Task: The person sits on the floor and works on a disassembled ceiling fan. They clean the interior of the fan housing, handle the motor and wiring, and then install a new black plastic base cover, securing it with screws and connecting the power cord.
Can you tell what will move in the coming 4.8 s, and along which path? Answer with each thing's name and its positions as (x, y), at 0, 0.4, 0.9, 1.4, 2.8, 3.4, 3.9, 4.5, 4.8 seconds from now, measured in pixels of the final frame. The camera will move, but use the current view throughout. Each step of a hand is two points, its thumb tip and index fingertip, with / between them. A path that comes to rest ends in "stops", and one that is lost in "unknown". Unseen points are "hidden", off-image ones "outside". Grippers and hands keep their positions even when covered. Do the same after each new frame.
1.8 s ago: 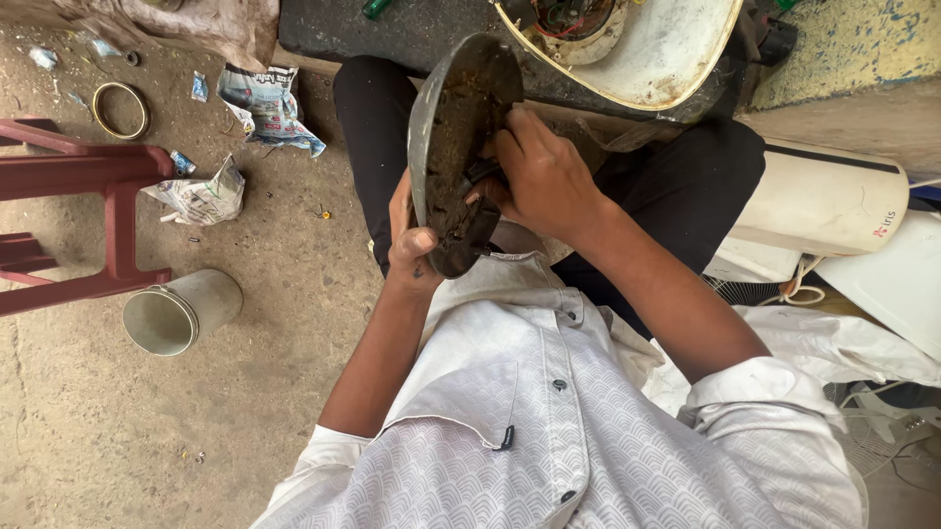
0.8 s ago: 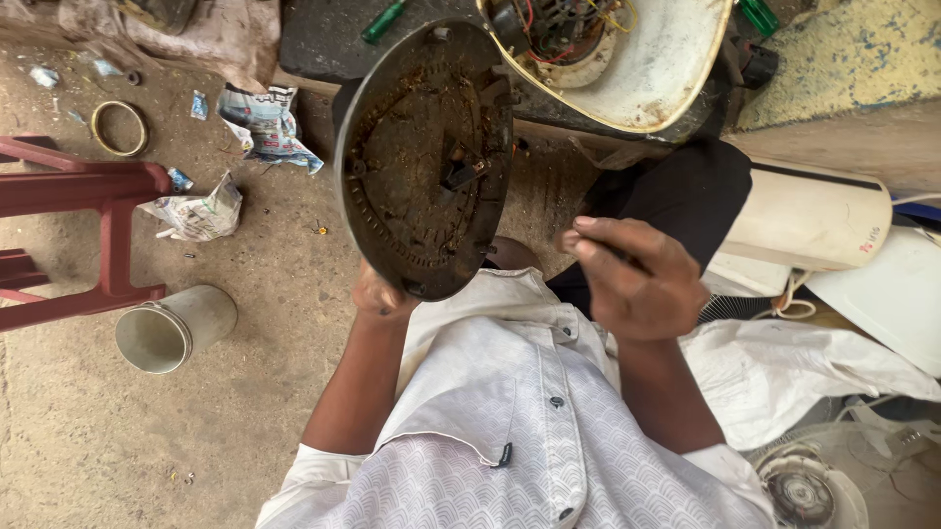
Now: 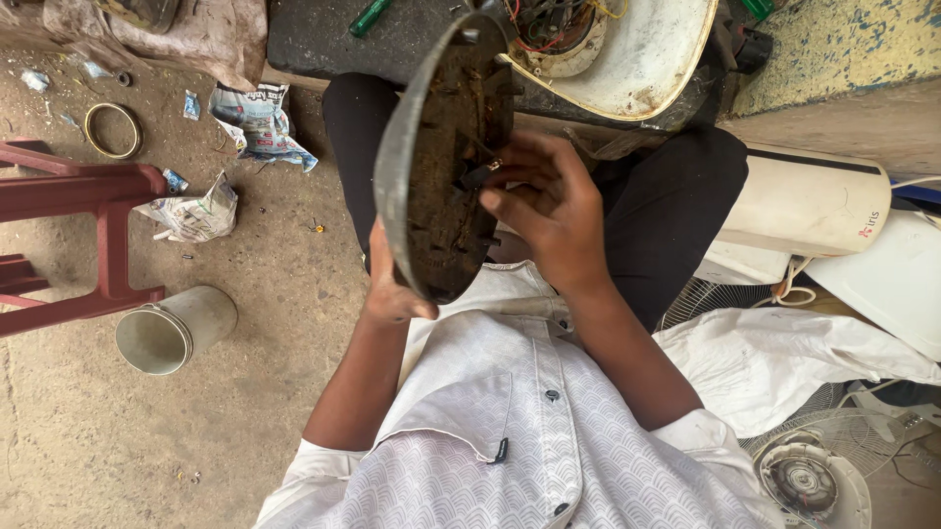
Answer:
dark plastic base cover: (445, 159) (412, 151) (209, 99) (213, 88) (270, 275) (271, 213) (395, 200) (443, 164) (461, 157)
small black switch with white label: hidden hidden (444, 219) (444, 219) hidden hidden (555, 234) (587, 143) (552, 151)
old black switch with metal terminals: (479, 173) (506, 163) hidden hidden hidden hidden hidden hidden hidden
left hand: (435, 317)/(419, 174) (415, 279)/(405, 167) (206, 190)/(197, 125) (243, 172)/(163, 133) (394, 323)/(322, 411) (273, 337)/(221, 265) (357, 263)/(375, 207) (377, 202)/(414, 164) (414, 201)/(440, 164)
right hand: (489, 196)/(510, 147) (509, 169)/(535, 134) (536, 211)/(541, 189) (526, 206)/(532, 200) (539, 292)/(533, 283) (507, 282)/(490, 272) (544, 241)/(546, 221) (587, 151)/(596, 139) (564, 171)/(565, 153)

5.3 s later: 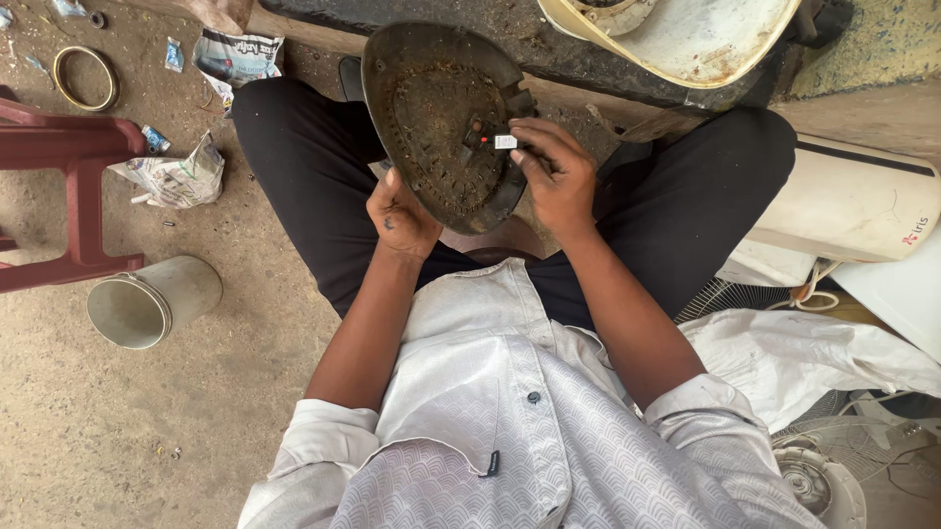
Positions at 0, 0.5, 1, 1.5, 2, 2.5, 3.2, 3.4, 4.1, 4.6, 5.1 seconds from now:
dark plastic base cover: (448, 128) (458, 133) (462, 131) (469, 133) (463, 137) (467, 142) (444, 128) (439, 125) (423, 126) (422, 126) (453, 161)
small black switch with white label: (504, 141) (490, 148) (496, 145) (489, 149) (483, 155) (479, 160) (468, 144) (466, 139) (451, 138) (450, 137) (472, 188)
left hand: (391, 169)/(427, 138) (396, 169)/(436, 143) (401, 168)/(438, 143) (412, 177)/(443, 141) (391, 174)/(435, 147) (398, 183)/(445, 157) (367, 176)/(411, 139) (361, 172)/(406, 134) (349, 168)/(394, 133) (346, 165)/(394, 130) (352, 193)/(421, 167)
right hand: (514, 155)/(511, 134) (505, 154)/(506, 136) (509, 147)/(511, 134) (507, 149)/(508, 140) (498, 160)/(509, 135) (496, 168)/(499, 150) (545, 163)/(542, 125) (566, 152)/(567, 123) (554, 143)/(556, 128) (550, 149)/(557, 130) (525, 135)/(510, 139)

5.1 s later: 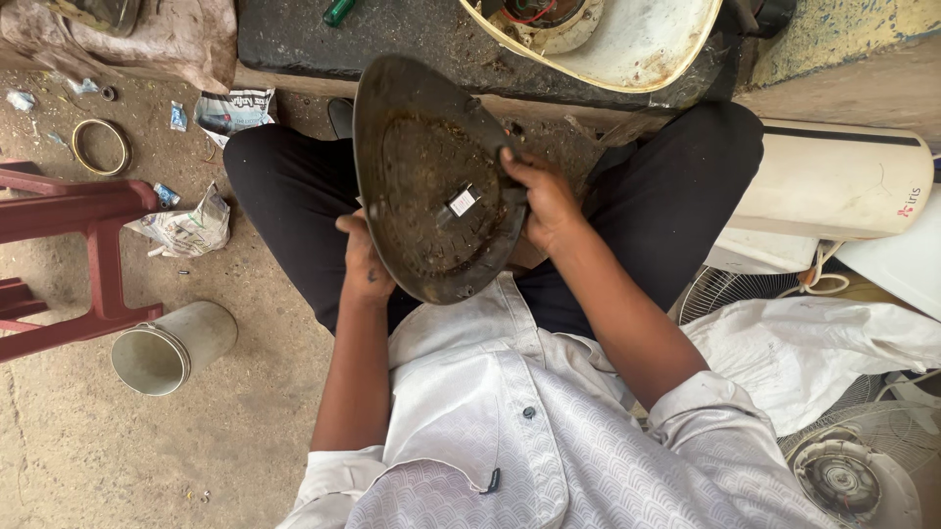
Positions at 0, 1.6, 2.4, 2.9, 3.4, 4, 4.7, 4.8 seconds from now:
dark plastic base cover: (440, 179) outside outside outside outside outside outside outside
small black switch with white label: (462, 203) outside outside outside outside outside outside outside
left hand: (343, 217)/(410, 188) (247, 138)/(91, 34) (238, 163)/(79, 96) (241, 169)/(89, 113) (245, 175)/(103, 114) (250, 174)/(105, 111) (277, 148)/(134, 76) (293, 144)/(165, 73)
right hand: (507, 148)/(495, 153) outside outside outside outside outside outside outside

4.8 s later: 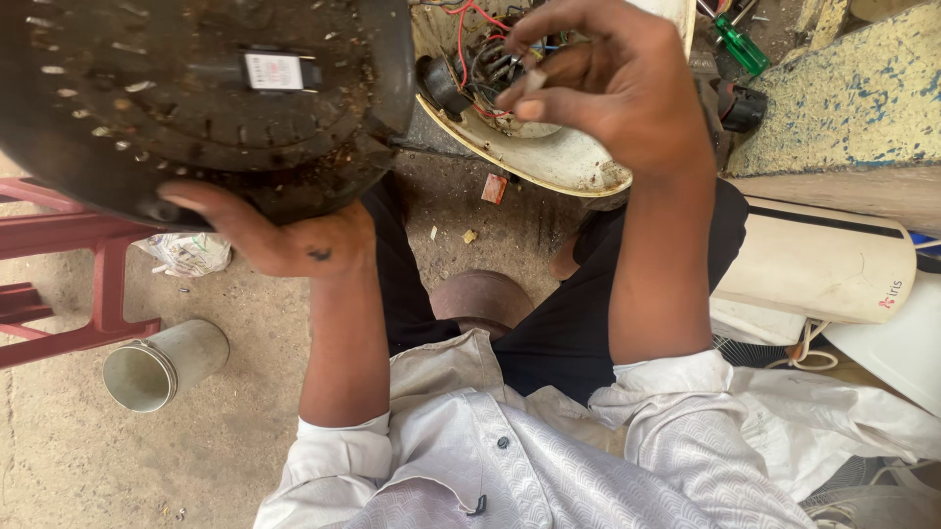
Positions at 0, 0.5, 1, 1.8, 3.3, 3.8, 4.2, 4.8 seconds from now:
dark plastic base cover: (206, 76) (271, 74) (270, 72) (267, 72) (313, 81) (341, 77) (289, 60) (279, 55)
small black switch with white label: (278, 71) (357, 67) (355, 66) (356, 65) (391, 67) (405, 65) (359, 38) (353, 29)
old black switch with metal terminals: hidden (491, 117) (479, 120) (474, 114) (486, 109) (493, 102) (520, 83) (557, 58)
left hand: (280, 239)/(177, 181) (278, 210)/(242, 142) (284, 200)/(280, 131) (269, 190)/(294, 120) (338, 173)/(329, 146) (378, 172)/(373, 121) (305, 159)/(280, 129) (279, 166)/(258, 135)
right hand: (525, 102)/(529, 28) (426, 112)/(422, 85) (408, 103)/(410, 86) (409, 98)/(410, 86) (425, 88)/(460, 96) (419, 99)/(474, 60) unknown

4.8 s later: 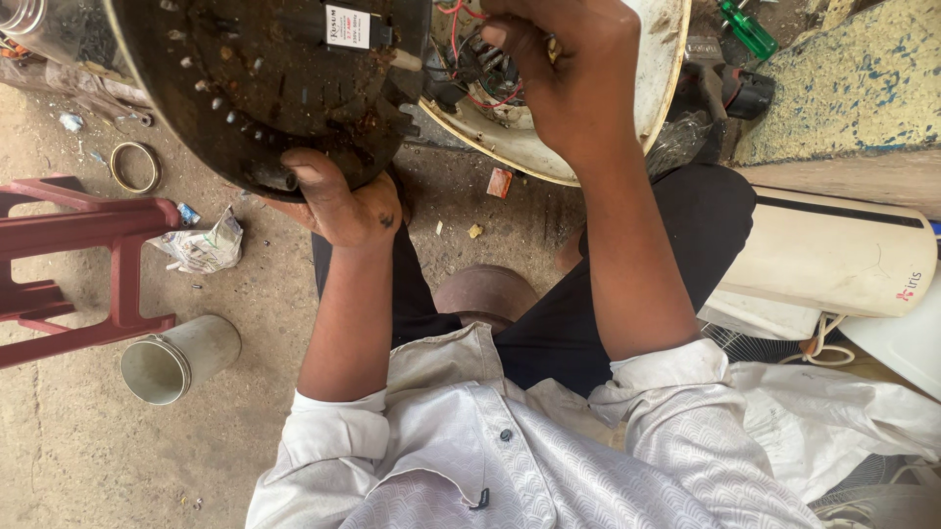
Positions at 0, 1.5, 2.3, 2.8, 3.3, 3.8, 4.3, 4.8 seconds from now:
dark plastic base cover: (279, 56) (364, 60) (385, 51) (414, 49) (401, 50) (416, 32) (398, 27) (367, 25)
small black switch with white label: (351, 28) (420, 45) (435, 35) (455, 41) (448, 44) (463, 21) (452, 27) (431, 22)
old black switch with metal terminals: (554, 50) (521, 55) (523, 52) (530, 58) (528, 67) (532, 60) (535, 52) hidden
left hand: (282, 167)/(261, 136) (381, 195)/(275, 62) (404, 179)/(347, 47) (421, 192)/(364, 50) (415, 192)/(373, 57) (425, 140)/(376, 19) (397, 149)/(355, 13) (376, 125)/(310, 31)
right hand: (498, 22)/(495, 6) (455, 45)/(465, 34) (463, 41)/(475, 36) (487, 32)/(493, 49) (490, 36)/(490, 56) (512, 30)/(507, 41) (474, 34)/(489, 16) (492, 23)/(494, 20)

